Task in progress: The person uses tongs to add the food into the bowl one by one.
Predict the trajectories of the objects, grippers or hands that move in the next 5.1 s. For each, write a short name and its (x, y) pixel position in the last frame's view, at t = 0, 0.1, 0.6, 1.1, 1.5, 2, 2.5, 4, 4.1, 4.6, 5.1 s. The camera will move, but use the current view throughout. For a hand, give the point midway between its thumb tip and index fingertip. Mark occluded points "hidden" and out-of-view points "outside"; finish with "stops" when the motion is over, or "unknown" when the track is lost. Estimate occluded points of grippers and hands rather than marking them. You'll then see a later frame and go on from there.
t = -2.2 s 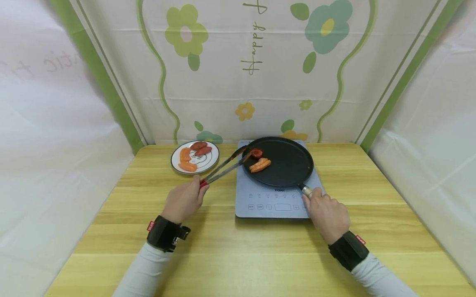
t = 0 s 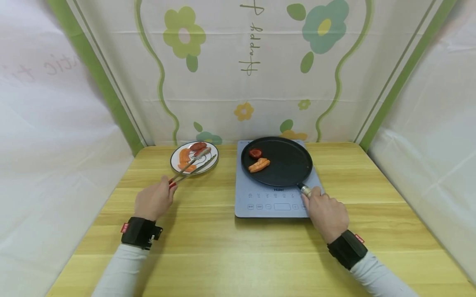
metal tongs with red handles: (189, 170) (187, 169) (184, 169) (183, 167) stops
left hand: (169, 188) (168, 187) (164, 184) (163, 182) (165, 180) (168, 176) (165, 172) (172, 178) (172, 178) (170, 180) (170, 181)

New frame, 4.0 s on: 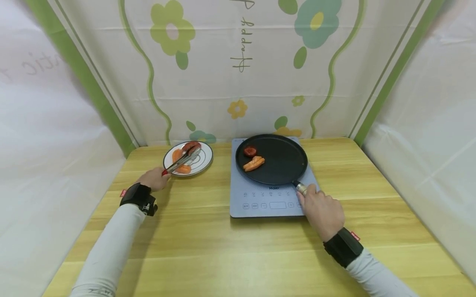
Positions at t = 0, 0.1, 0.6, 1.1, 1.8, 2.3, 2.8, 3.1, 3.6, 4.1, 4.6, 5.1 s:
metal tongs with red handles: (177, 164) (176, 164) (176, 165) (175, 165) (175, 167) (172, 166) (174, 166) (175, 165) (179, 164) (181, 164) (185, 162) (190, 161)
reddish chicken wing: (194, 151) (194, 151) (193, 151) (194, 151) (194, 149) (194, 148) (195, 147) (196, 147) (200, 146) (203, 145) (207, 144) (215, 144)
left hand: (165, 179) (165, 179) (163, 181) (163, 183) (163, 183) (161, 184) (162, 184) (162, 183) (166, 182) (168, 182) (171, 182) (177, 182)

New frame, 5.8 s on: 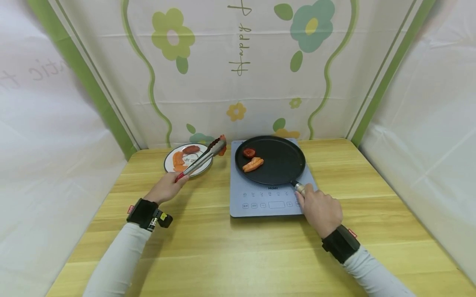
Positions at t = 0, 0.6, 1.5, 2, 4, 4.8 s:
metal tongs with red handles: (197, 163) (202, 163) (213, 166) (218, 169) (235, 180) (230, 176)
reddish chicken wing: (222, 145) (229, 145) (243, 148) (250, 152) (268, 170) (268, 170)
left hand: (182, 183) (188, 183) (195, 186) (199, 189) (217, 198) (213, 196)

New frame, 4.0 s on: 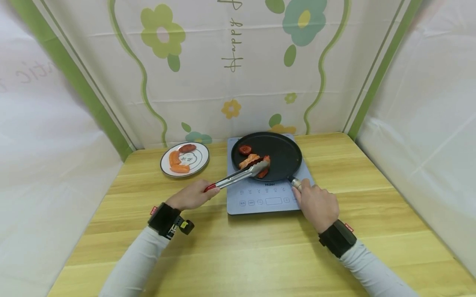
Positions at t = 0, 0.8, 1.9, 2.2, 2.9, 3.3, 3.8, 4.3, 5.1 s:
metal tongs with red handles: (231, 178) (226, 174) (205, 181) (191, 184) (174, 183) (165, 183) (156, 181) (152, 182) (151, 175)
left hand: (213, 197) (210, 194) (184, 203) (171, 204) (153, 204) (146, 204) (137, 203) (135, 202) (130, 182)

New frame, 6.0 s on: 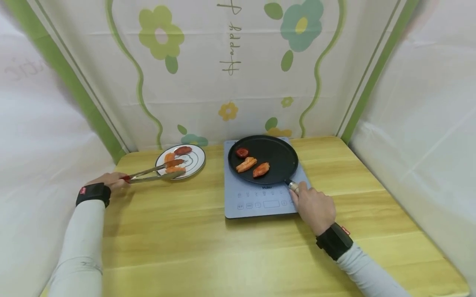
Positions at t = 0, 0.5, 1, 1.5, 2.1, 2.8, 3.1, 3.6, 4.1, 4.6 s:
metal tongs with red handles: (150, 174) (150, 169) (152, 171) (161, 176) (164, 179) (164, 180) (164, 180) (162, 179) (163, 177) (165, 173)
orange chicken wing: (176, 170) (176, 164) (176, 164) (180, 164) (180, 165) (180, 164) (180, 164) (178, 162) (180, 160) (183, 158)
left hand: (124, 185) (125, 179) (129, 184) (142, 195) (147, 201) (149, 203) (149, 203) (148, 202) (146, 201) (148, 198)

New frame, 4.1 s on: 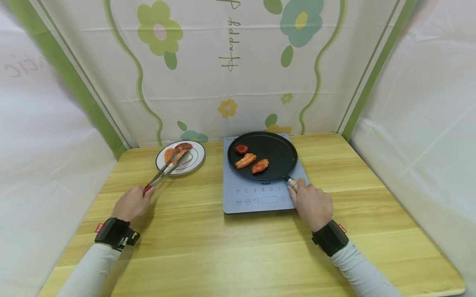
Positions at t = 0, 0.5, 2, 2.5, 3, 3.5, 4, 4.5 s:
metal tongs with red handles: (162, 173) (164, 169) (176, 164) (186, 160) (193, 160) (203, 160) (213, 161) (223, 164)
orange chicken wing: (178, 156) (182, 154) (195, 147) (207, 143) (214, 144) (223, 143) (234, 146) (245, 149)
left hand: (146, 196) (147, 194) (157, 186) (167, 183) (175, 183) (183, 183) (193, 184) (204, 186)

